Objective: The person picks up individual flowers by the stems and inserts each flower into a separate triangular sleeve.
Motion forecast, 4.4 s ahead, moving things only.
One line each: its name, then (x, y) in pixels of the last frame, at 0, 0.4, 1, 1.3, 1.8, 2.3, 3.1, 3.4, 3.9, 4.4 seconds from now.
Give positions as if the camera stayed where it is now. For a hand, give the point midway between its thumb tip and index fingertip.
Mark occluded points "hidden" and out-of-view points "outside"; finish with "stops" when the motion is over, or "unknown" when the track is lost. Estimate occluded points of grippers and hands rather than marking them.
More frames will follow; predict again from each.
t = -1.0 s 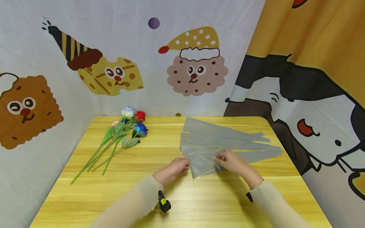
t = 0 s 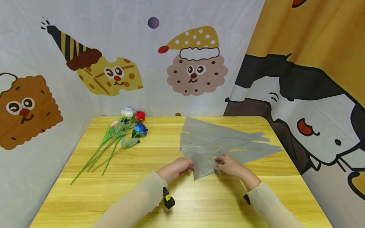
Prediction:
translucent gray triangular sleeve: (227, 158) (226, 158) (223, 157) (220, 157) (219, 158) (223, 170) (221, 163) stops
left hand: (195, 168) (196, 164) (189, 156) (188, 153) stops
right hand: (216, 163) (215, 164) (203, 160) (192, 155) stops

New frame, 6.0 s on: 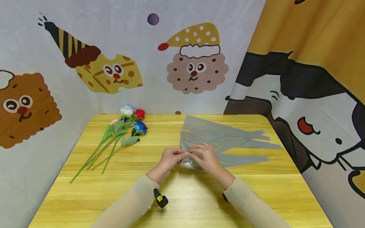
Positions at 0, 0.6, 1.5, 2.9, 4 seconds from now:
blue rose with green stem: (128, 137) (128, 137) (128, 137) (118, 123) (139, 129)
translucent gray triangular sleeve: (219, 160) (223, 164) (226, 163) (228, 163) (224, 160)
left hand: (188, 153) (181, 153) (134, 147) (122, 140) (163, 139)
right hand: (189, 155) (192, 153) (199, 151) (202, 150) (193, 149)

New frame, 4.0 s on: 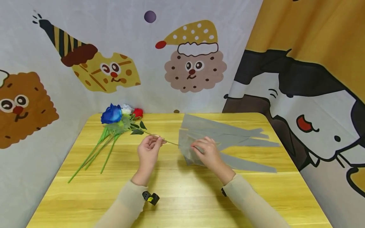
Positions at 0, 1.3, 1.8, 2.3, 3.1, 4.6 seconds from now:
blue rose with green stem: (137, 128) (144, 135) (147, 138) (151, 136) (156, 140) (160, 141)
translucent gray triangular sleeve: (222, 159) (221, 158) (220, 158) (219, 155) (216, 148) (216, 151)
left hand: (161, 138) (166, 141) (168, 143) stops

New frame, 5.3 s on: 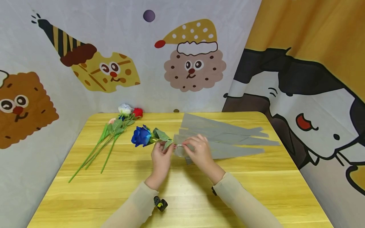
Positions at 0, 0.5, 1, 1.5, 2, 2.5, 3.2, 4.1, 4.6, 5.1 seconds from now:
blue rose with green stem: (163, 141) (164, 141) (165, 140) (166, 141) (169, 141) (168, 141) (170, 141) (174, 142) (172, 143) (178, 145)

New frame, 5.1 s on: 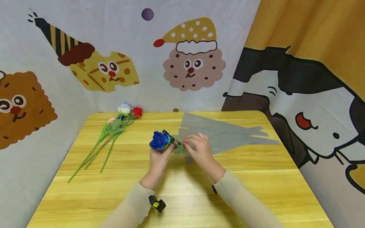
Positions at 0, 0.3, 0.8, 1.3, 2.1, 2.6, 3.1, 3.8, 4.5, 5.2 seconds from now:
blue rose with green stem: (178, 145) (180, 147) (178, 145) (178, 144) (185, 142) (187, 142) (190, 142) (191, 142) (193, 144) (197, 144)
left hand: (169, 142) (166, 144) (161, 141) (156, 140) (166, 141) (165, 139) (169, 140) (172, 141) (177, 143) (179, 143)

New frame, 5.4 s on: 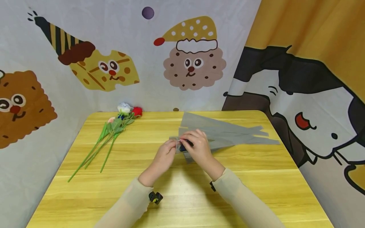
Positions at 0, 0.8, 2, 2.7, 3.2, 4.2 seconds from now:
blue rose with green stem: (198, 144) (204, 139) (197, 137) (186, 123) (179, 119) (170, 120)
translucent gray triangular sleeve: (209, 142) (214, 138) (207, 139) (195, 131) (183, 130) (173, 137)
left hand: (179, 143) (183, 154) (170, 141) (170, 128) (177, 134) (167, 135)
right hand: (180, 139) (185, 135) (208, 130) (201, 127) (191, 127) (178, 143)

